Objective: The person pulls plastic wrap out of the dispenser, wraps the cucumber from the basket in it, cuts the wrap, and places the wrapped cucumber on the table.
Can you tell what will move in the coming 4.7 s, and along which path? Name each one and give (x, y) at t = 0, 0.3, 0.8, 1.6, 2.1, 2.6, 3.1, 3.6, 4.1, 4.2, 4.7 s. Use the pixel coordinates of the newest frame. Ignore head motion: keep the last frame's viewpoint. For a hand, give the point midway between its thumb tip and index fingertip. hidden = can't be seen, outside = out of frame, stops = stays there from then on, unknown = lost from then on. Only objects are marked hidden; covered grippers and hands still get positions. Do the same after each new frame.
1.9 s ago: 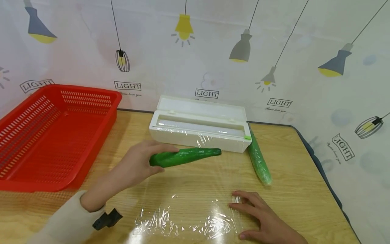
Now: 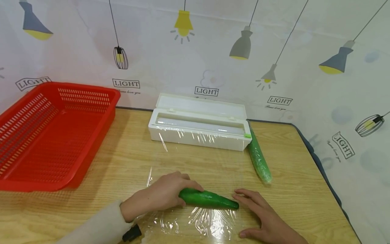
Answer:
clear plastic wrap sheet: (193, 191) (192, 191) (192, 190) (192, 190) (192, 189) (193, 186) (194, 185) (194, 183) stops
left hand: (194, 194) (190, 191) (161, 195) (143, 225) (147, 219) (146, 208) (146, 197) (151, 185) (155, 179) stops
right hand: (235, 210) (234, 211) (235, 217) (236, 231) (239, 226) (238, 216) (241, 205) (243, 198) (241, 193) (240, 193) (238, 195)

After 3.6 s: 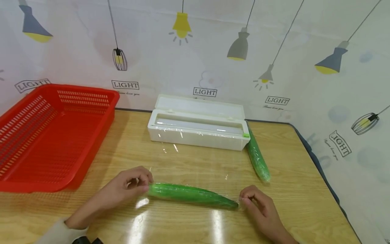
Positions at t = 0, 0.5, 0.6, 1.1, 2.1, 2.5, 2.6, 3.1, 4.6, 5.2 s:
green cucumber: (192, 195) (192, 195) (192, 195) (191, 193) (190, 193) (191, 195) (191, 196) (191, 192) (194, 180) (194, 177)
clear plastic wrap sheet: (194, 182) (194, 182) (194, 181) (194, 181) (193, 180) (193, 181) (193, 181) (194, 179) (195, 171) (195, 169)
left hand: (151, 185) (155, 179) (155, 178) (158, 179) (157, 183) (156, 183) (158, 189) (160, 188) (160, 172) (160, 169)
right hand: (242, 197) (240, 192) (239, 192) (237, 194) (231, 193) (228, 198) (228, 199) (230, 196) (230, 184) (230, 179)

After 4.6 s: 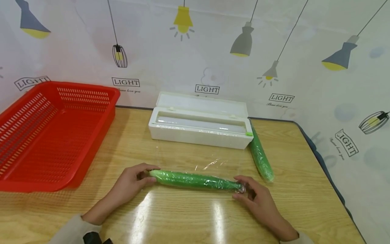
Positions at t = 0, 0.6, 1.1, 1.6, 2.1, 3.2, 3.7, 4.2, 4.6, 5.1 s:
green cucumber: (196, 180) (196, 177) (196, 174) (197, 172) (197, 169) (197, 164) (197, 162) (196, 158) stops
clear plastic wrap sheet: (197, 171) (197, 169) (197, 166) (197, 165) (197, 162) (197, 158) (197, 156) (197, 153) stops
left hand: (161, 171) (161, 168) (162, 165) (163, 163) (164, 160) (164, 157) (163, 153) (164, 152) stops
right hand: (232, 184) (232, 178) (232, 174) (233, 174) (232, 170) (232, 165) (231, 163) (232, 161) stops

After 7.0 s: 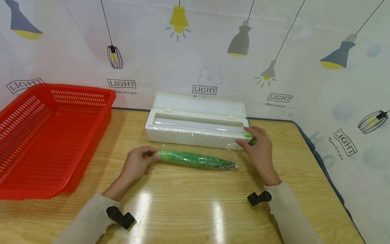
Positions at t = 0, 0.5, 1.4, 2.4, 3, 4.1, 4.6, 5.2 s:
clear plastic wrap sheet: (196, 155) (196, 155) (204, 156) stops
small green slide cutter: (247, 134) (247, 134) (247, 134) (248, 135) (246, 134) (244, 134) (242, 134) (234, 134)
left hand: (163, 153) (163, 153) (238, 128) (245, 134) (243, 135) (240, 134) (239, 134) (232, 133)

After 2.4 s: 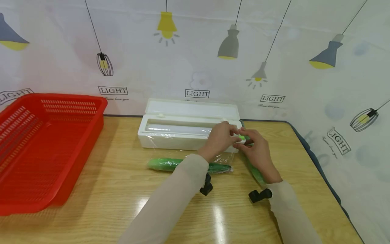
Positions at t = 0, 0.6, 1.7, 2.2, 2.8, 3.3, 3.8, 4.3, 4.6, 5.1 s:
small green slide cutter: (241, 138) (239, 137) (238, 137) (236, 136) (228, 136) (224, 136) (221, 136) (215, 135) (210, 135) (205, 135)
left hand: (238, 136) (237, 137) (234, 136) (232, 136) (226, 136) (222, 136) (219, 135) (213, 134) (209, 135) (204, 134)

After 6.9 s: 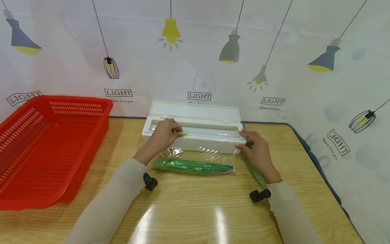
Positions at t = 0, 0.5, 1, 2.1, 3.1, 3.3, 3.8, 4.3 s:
small green slide cutter: (184, 134) (180, 133) (174, 132) (160, 132) (155, 132) (154, 131) (152, 131) (148, 130)
left hand: (185, 133) (180, 133) (174, 133) (161, 132) (155, 130) (154, 130) (152, 130) (150, 129)

